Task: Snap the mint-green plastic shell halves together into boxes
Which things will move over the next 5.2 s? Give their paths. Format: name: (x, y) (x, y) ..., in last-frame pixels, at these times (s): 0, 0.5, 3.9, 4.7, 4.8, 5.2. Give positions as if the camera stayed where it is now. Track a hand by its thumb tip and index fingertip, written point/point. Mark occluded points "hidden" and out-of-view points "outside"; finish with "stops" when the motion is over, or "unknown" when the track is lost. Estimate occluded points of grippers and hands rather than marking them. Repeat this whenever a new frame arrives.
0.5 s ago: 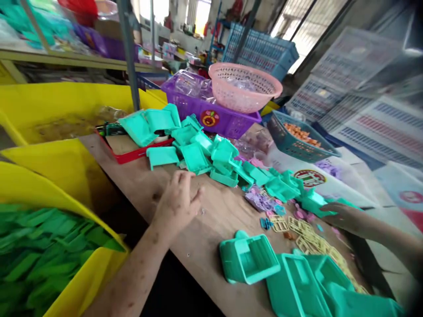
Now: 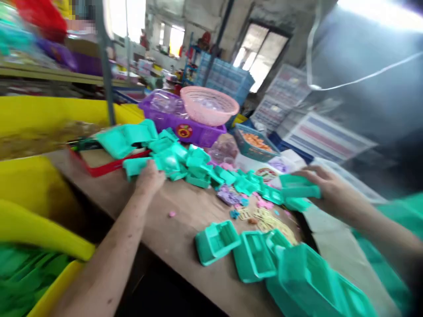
mint-green lobed shell half: (299, 187) (313, 267) hidden outside outside outside
right hand: (295, 187)/(286, 179) (307, 261)/(320, 228) unknown

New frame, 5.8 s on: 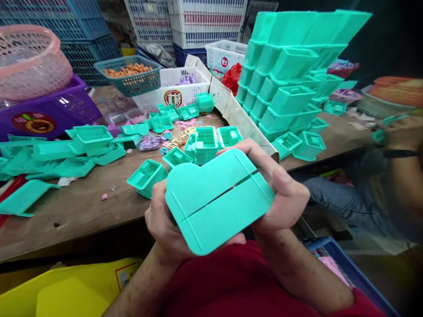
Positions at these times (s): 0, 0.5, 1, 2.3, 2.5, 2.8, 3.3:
mint-green straight-edged shell half: (227, 214) (224, 206) (208, 232) (211, 225) (211, 208) (187, 213) (204, 218)
mint-green lobed shell half: (208, 182) (211, 176) (227, 202) (197, 194) (201, 180) (179, 187) (202, 187)
left hand: (242, 238)/(185, 170) (200, 273)/(168, 154) (271, 263)/(229, 180) unknown
right hand: (270, 156)/(228, 165) (261, 179)/(217, 162) (233, 208)/(238, 158) (202, 248)/(204, 187) (217, 209)/(211, 159) (202, 197)/(192, 163) (229, 192)/(212, 168)

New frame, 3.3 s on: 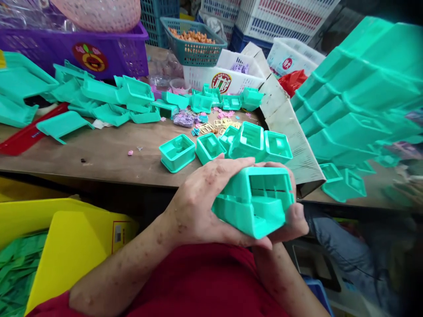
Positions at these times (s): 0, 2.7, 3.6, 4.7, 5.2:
mint-green straight-edged shell half: (251, 214) (256, 241) (273, 231) (256, 214) (271, 218)
mint-green lobed shell half: (258, 182) (270, 202) (264, 193) stops
left hand: (272, 259)/(260, 161) (174, 206)/(228, 186) unknown
right hand: (292, 199)/(270, 167) (286, 267)/(277, 189) (388, 210)/(276, 173) unknown

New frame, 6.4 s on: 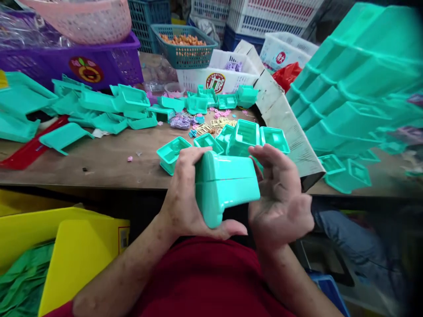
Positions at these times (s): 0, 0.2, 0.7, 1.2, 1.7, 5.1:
mint-green straight-edged shell half: (226, 169) (239, 180) (225, 191) (232, 191) (227, 182) (204, 140)
mint-green lobed shell half: (225, 196) (235, 214) (233, 213) (230, 207) (233, 202) (214, 137)
left hand: (253, 247)/(215, 152) (273, 268)/(237, 156) (272, 233)/(226, 176) (259, 219)/(228, 169) (230, 217)/(216, 170) (135, 103)/(124, 93)
right hand: (287, 184)/(251, 153) (271, 191)/(233, 164) (241, 187)/(217, 187) (246, 181)/(222, 181) (261, 182)/(231, 184) unknown

